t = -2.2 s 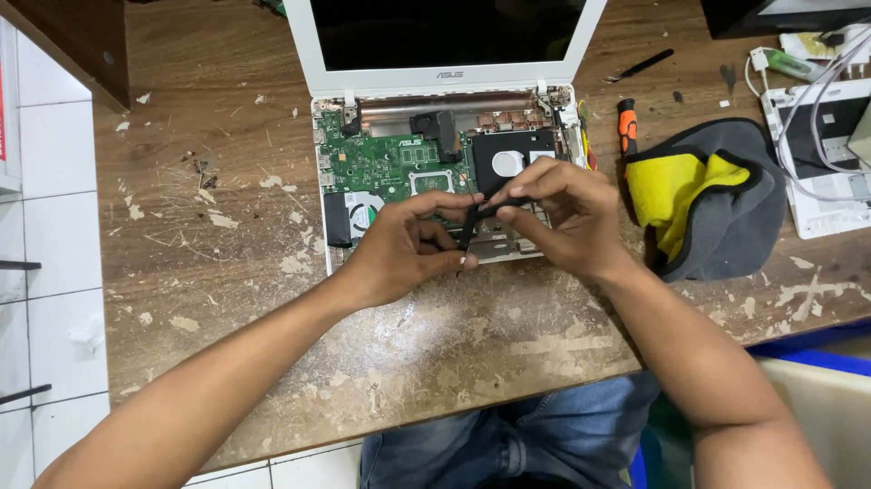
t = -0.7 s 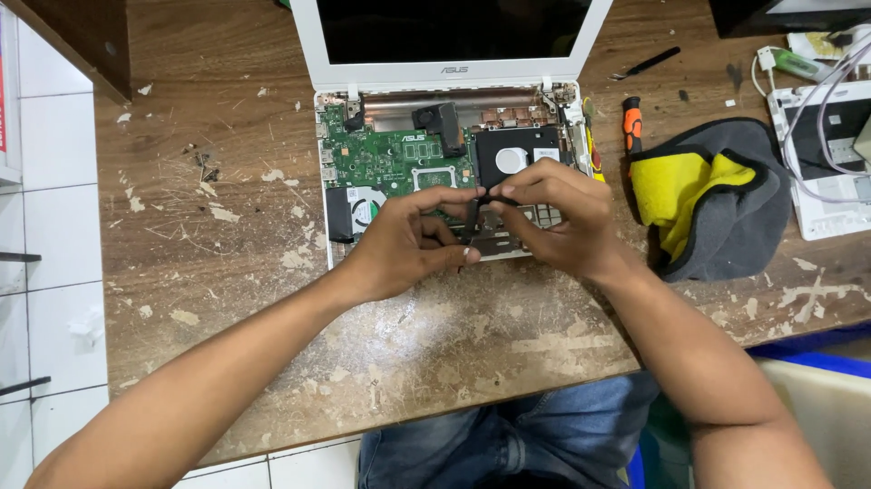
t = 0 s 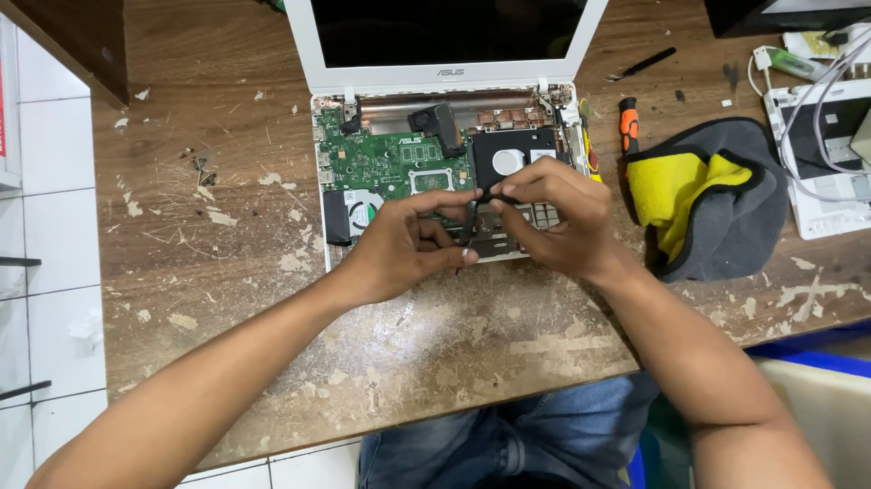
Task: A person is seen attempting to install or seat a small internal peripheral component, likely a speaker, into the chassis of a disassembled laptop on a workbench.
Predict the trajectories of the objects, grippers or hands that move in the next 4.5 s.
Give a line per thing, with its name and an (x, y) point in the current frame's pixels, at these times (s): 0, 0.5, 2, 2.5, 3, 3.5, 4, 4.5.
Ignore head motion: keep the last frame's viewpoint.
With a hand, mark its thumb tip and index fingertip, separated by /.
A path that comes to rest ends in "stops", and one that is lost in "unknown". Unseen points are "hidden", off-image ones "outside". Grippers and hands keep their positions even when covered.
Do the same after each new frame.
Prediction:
strip of black tape: (504, 200) (498, 211) (487, 177) (492, 179) (493, 179) (492, 199) (492, 193) (483, 183)
left hand: (475, 263)/(476, 196) (469, 260)/(474, 203) (475, 263)/(480, 203) (470, 266)/(476, 204) (473, 259)/(477, 196) (468, 258)/(473, 197) (465, 254)/(470, 195) (464, 243)/(477, 190)
right hand: (495, 197)/(501, 197) (484, 211)/(492, 209) unknown

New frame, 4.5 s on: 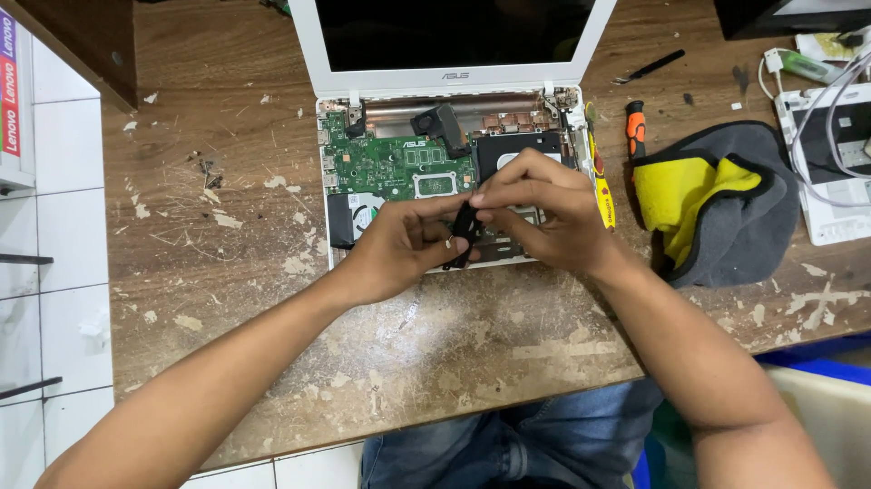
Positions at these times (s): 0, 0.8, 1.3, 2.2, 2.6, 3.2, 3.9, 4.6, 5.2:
strip of black tape: (485, 189) hidden hidden (499, 198) (502, 201) hidden hidden hidden hidden

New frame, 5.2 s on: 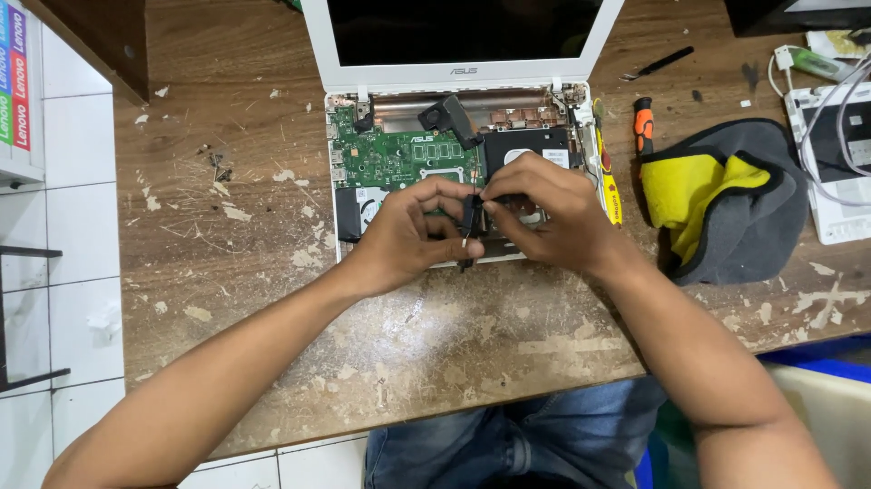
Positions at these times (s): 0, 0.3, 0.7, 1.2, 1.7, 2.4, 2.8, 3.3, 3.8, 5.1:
black laptop speaker module: (471, 227) (470, 229) (472, 233) (469, 227) (464, 224) (458, 229) (448, 225) (449, 229) (454, 221) (450, 217)
dark angled speaker module with round driver: (449, 118) (449, 118) (449, 118) (449, 118) (449, 118) (464, 153) stops
strip of black tape: hidden (506, 203) (530, 188) (535, 182) (523, 184) (518, 202) (520, 204) (514, 197) (525, 198) (525, 189)
left hand: (481, 251)/(480, 197) (482, 262)/(476, 202) (484, 262)/(481, 208) (473, 226)/(488, 196) (457, 213)/(483, 197) (456, 214)/(482, 221) (447, 223)/(466, 212) (462, 243)/(455, 219) (464, 224)/(461, 225) (463, 221)/(460, 233)
right hand: (487, 198)/(485, 201) (481, 202)/(481, 205) (501, 187)/(499, 190) (505, 189)/(502, 193) (492, 190)/(490, 191) (488, 202)/(485, 204) (488, 206)/(489, 209) (488, 197)/(486, 197) stops

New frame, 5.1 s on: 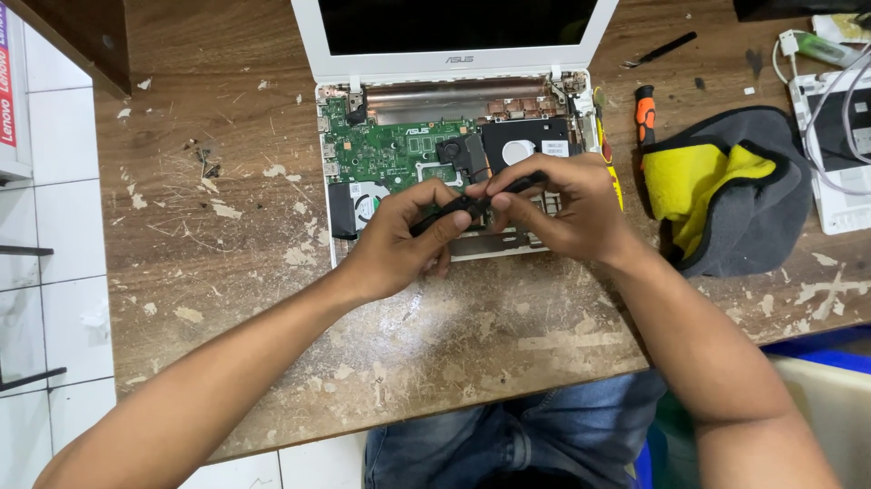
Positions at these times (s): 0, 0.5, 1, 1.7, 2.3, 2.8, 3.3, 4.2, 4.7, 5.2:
black laptop speaker module: (446, 213) (442, 211) (446, 219) (448, 221) (449, 218) (453, 204) (451, 205) (458, 214) (466, 213) (466, 218)
strip of black tape: (524, 183) (519, 184) (525, 178) (517, 193) (505, 197) (511, 181) (500, 197) (515, 191) (519, 183) (513, 194)
left hand: (460, 217)/(457, 229) (458, 213)/(459, 227) (468, 221)/(466, 230) (472, 228)/(471, 226) (463, 226)/(478, 213) (461, 222)/(476, 180) (461, 221)/(476, 177) (466, 228)/(473, 209) (475, 227)/(476, 207) (471, 229)/(476, 221)
right hand: (491, 197)/(486, 193) (490, 197)/(488, 195) (494, 188)/(493, 186) (480, 195)/(479, 197) (478, 196)/(472, 199) (489, 176)/(485, 181) (481, 193)/(478, 195) stops

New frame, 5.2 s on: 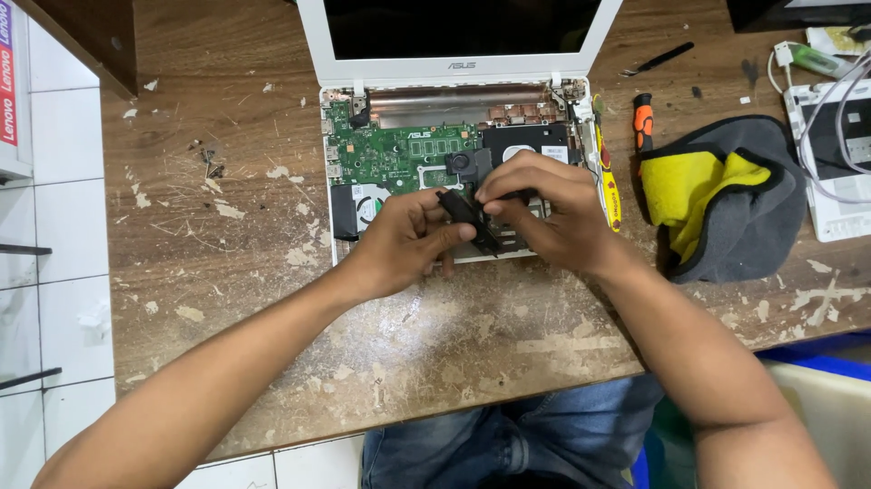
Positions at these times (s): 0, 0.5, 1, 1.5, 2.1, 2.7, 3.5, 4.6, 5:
black laptop speaker module: (468, 220) (468, 214) (455, 198) (465, 212) (471, 219) (471, 222) (481, 224) stops
strip of black tape: (514, 197) (529, 202) (527, 202) (523, 204) (524, 201) (537, 183) (545, 191) (547, 183) (545, 182)
left hand: (473, 232)/(478, 224) (472, 221)/(481, 214) (456, 206)/(473, 189) (466, 217)/(479, 202) (467, 226)/(474, 229) (465, 215)/(488, 216) (470, 228)/(490, 206) stops
right hand: (483, 196)/(480, 200) (492, 213)/(491, 219) (491, 213)/(488, 217) (486, 213)/(484, 216) (487, 208)/(487, 211) (513, 178)/(503, 177) (509, 190)/(504, 192) (518, 187)/(514, 203) (512, 180)/(503, 182)

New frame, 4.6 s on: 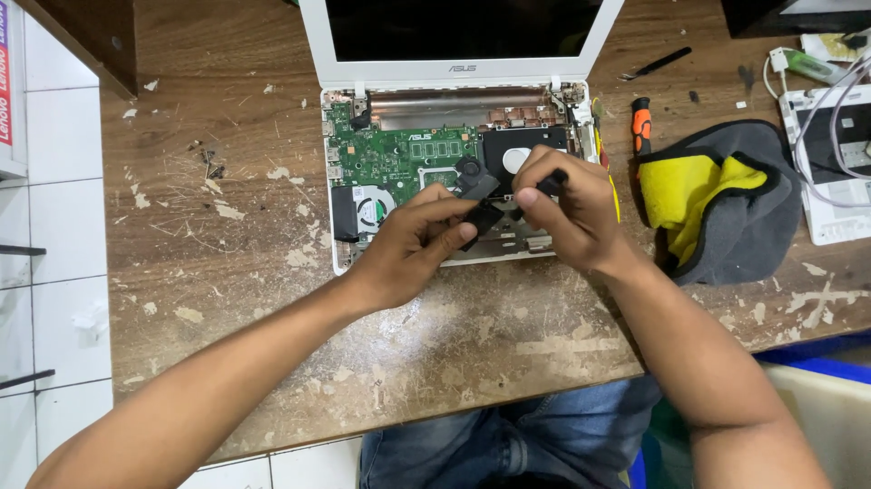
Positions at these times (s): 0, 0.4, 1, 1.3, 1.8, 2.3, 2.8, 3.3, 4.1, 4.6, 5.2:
black laptop speaker module: (478, 223) (481, 225) (479, 224) (480, 225) (480, 227) (482, 230) (474, 227) (469, 222) (456, 202) (451, 194) (467, 213)
strip of black tape: (547, 185) (545, 184) (545, 204) (532, 219) (534, 219) (537, 218) (521, 216) (516, 201) (516, 191) (516, 198) hidden
left hand: (468, 227)/(488, 208) (471, 230)/(489, 211) (471, 230)/(490, 208) (471, 231)/(490, 207) (472, 233)/(492, 211) (474, 234)/(494, 216) (464, 228)/(484, 205) (463, 232)/(482, 200) (455, 210)/(447, 155) (438, 198)/(444, 165) (453, 208)/(471, 196)
right hand: (519, 189)/(515, 205) (513, 181)/(504, 183) (511, 200)/(508, 203) (498, 217)/(498, 221) (497, 215)/(501, 223) (497, 220)/(501, 231) (483, 225)/(485, 228) (477, 205)/(483, 206) (477, 189)/(479, 191) (483, 189)/(486, 195) (484, 199)/(484, 202)

